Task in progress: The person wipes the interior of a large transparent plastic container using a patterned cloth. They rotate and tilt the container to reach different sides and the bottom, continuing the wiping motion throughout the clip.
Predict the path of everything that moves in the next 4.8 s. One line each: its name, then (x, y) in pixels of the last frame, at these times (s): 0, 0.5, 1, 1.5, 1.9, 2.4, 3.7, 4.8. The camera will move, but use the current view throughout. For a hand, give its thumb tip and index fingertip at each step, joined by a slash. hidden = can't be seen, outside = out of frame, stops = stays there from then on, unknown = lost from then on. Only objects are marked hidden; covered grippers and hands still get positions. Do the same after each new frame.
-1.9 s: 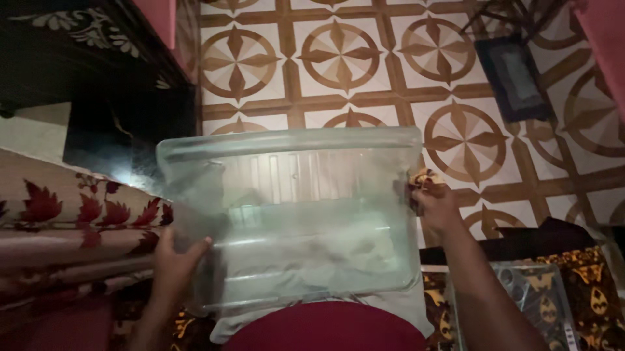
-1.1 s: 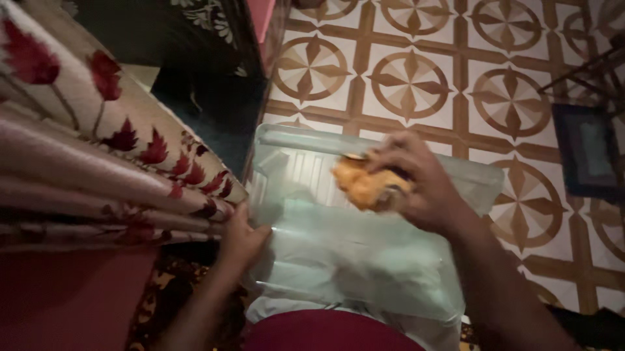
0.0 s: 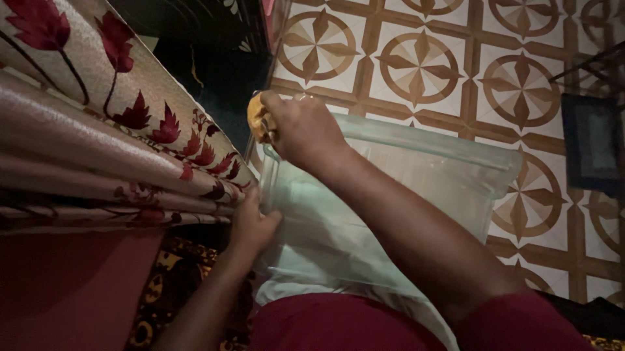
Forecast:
orange and maroon patterned cloth: (260, 117) (258, 128) (279, 117) (317, 122) (429, 151) (459, 153) (278, 115) (293, 119)
left hand: (276, 212)/(267, 191) (278, 210)/(265, 196) (283, 207)/(268, 191) (279, 212)/(268, 198) (281, 217)/(274, 197) (279, 222)/(271, 205) (281, 220)/(275, 202) (287, 220)/(272, 201)
right hand: (271, 132)/(269, 102) (273, 133)/(275, 129) (288, 126)/(297, 119) (303, 148)/(317, 116) (425, 160)/(434, 142) (452, 159)/(476, 142) (278, 141)/(273, 117) (295, 150)/(279, 123)

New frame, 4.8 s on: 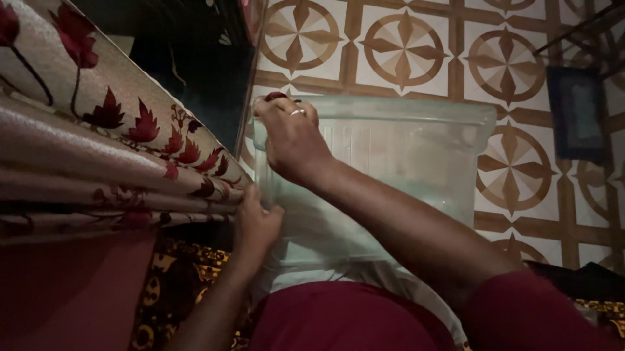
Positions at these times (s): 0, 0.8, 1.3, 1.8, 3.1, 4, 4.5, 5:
large transparent plastic container: (369, 183) (366, 185) (359, 185) (355, 186) (353, 186) (357, 187) stops
orange and maroon patterned cloth: (271, 100) (329, 124) (414, 125) (450, 147) (422, 120) (448, 125) (453, 127) (413, 113)
left hand: (277, 205)/(260, 187) (282, 208)/(272, 195) (283, 209)/(271, 192) (281, 213)/(267, 189) (278, 214)/(268, 199) (285, 212)/(273, 194) stops
right hand: (276, 132)/(257, 105) (318, 141)/(324, 107) (401, 139)/(412, 118) (463, 142)/(466, 126) (436, 125)/(440, 108) (445, 143)/(450, 112) (477, 110)/(486, 109) (401, 139)/(405, 115)

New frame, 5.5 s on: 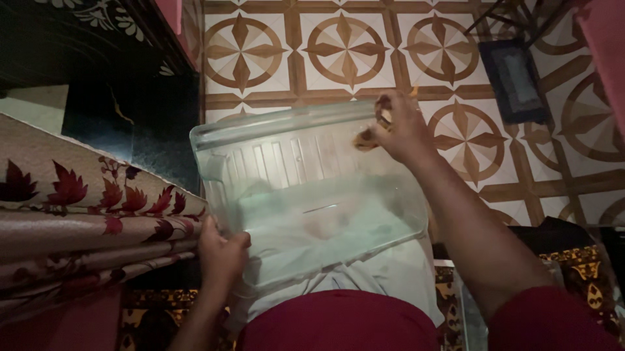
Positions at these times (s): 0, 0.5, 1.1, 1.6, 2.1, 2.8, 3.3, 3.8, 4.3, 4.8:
orange and maroon patterned cloth: (376, 127) (355, 127) (332, 118) (334, 114) (336, 107) (336, 110) (335, 148) (348, 137) (348, 122) (358, 133)
right hand: (377, 118)/(382, 100) (375, 115)/(379, 92) (343, 137)/(326, 118) (330, 131)/(322, 114) (345, 138)/(330, 110) (331, 143)/(324, 110) (344, 133)/(337, 110) (348, 129)/(343, 111) (344, 129)/(352, 106) (353, 126)/(351, 118)

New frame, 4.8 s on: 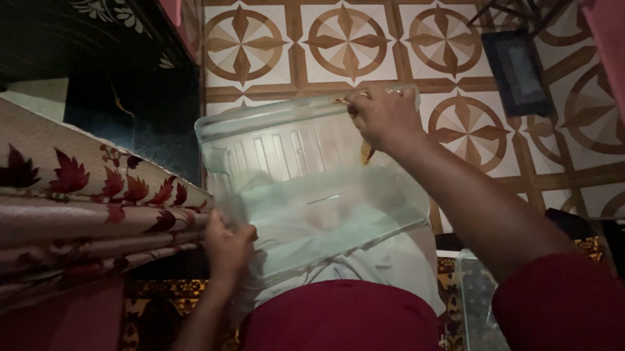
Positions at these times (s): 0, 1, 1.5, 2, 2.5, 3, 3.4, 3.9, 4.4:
large transparent plastic container: (315, 182) (314, 182) (309, 179) (311, 179) (309, 179) (304, 180) stops
orange and maroon patterned cloth: (359, 125) (388, 110) (351, 113) (376, 114) (366, 108) (336, 122) (363, 105) (292, 117) (287, 105)
left hand: (250, 228)/(236, 211) (248, 232)/(233, 214) (248, 232)/(232, 216) (248, 236)/(231, 217) (247, 237)/(231, 217) (247, 238)/(230, 221) (248, 239)/(228, 220) (244, 238)/(226, 222) (245, 246)/(221, 221)
right hand: (354, 117)/(352, 109) (387, 91)/(401, 98) (358, 92)/(354, 90) (390, 98)/(387, 93) (365, 85)/(361, 85) (343, 102)/(343, 95) (364, 84)/(361, 81) (294, 108)/(290, 117) (279, 91)/(283, 89)

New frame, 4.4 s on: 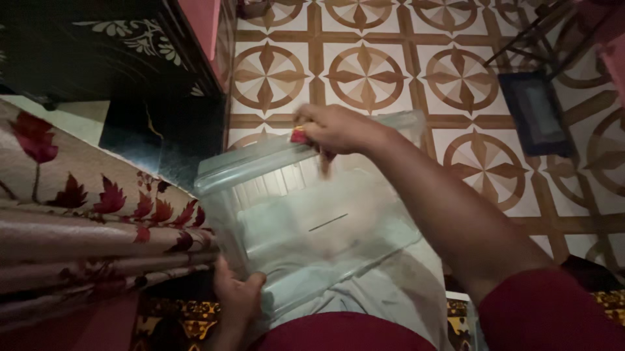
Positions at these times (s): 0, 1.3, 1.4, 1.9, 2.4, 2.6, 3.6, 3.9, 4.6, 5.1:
large transparent plastic container: (317, 210) (342, 166) (351, 172) (340, 177) (337, 174) (353, 180) (409, 188) (399, 184) (381, 177) (376, 173)
orange and maroon patterned cloth: (309, 142) (334, 224) (356, 158) (330, 132) (354, 182) (320, 82) (441, 59) (412, 62) (366, 162) (343, 201)
left hand: (259, 272)/(238, 246) (263, 137)/(300, 134) (267, 135)/(305, 131) (264, 146)/(310, 136) (264, 152)/(299, 147) (291, 162)/(318, 155) (359, 153)/(380, 160) (334, 128)/(365, 141) (301, 126)/(353, 132) (268, 122)/(346, 131)
right hand: (302, 130)/(305, 127) (324, 190)/(342, 185) (347, 134)/(358, 138) (328, 182)/(307, 150) (371, 208)/(353, 192) (312, 125)/(293, 94) (403, 64)/(407, 61) (385, 78)/(386, 48) (385, 167)/(380, 160) (338, 237)/(323, 218)

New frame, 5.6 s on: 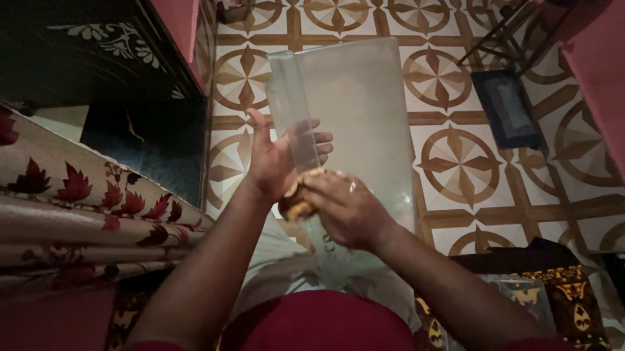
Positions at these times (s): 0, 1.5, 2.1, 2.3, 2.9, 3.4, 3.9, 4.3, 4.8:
large transparent plastic container: (347, 158) (344, 151) (331, 157) (332, 160) (322, 161) (299, 160) (267, 192) (268, 184) (267, 171)
orange and maroon patterned cloth: (303, 195) (302, 197) (355, 252) (403, 150) (347, 229) (380, 143) (298, 109) (346, 197) (366, 221)
left hand: (246, 112)/(319, 121) (251, 118)/(312, 125) (251, 114)/(296, 126) (252, 118)/(299, 129) (242, 127)/(288, 134) (197, 120)/(243, 137) (147, 153)/(195, 135) (142, 167)/(182, 150) (177, 154)/(202, 157)
right hand: (324, 210)/(308, 196) (320, 210)/(316, 186) (360, 254)/(366, 250) (408, 132)/(422, 112) (362, 265)/(347, 247) (357, 153)/(351, 108) (256, 58)/(257, 44) (337, 172)/(343, 149) (347, 231)/(361, 182)

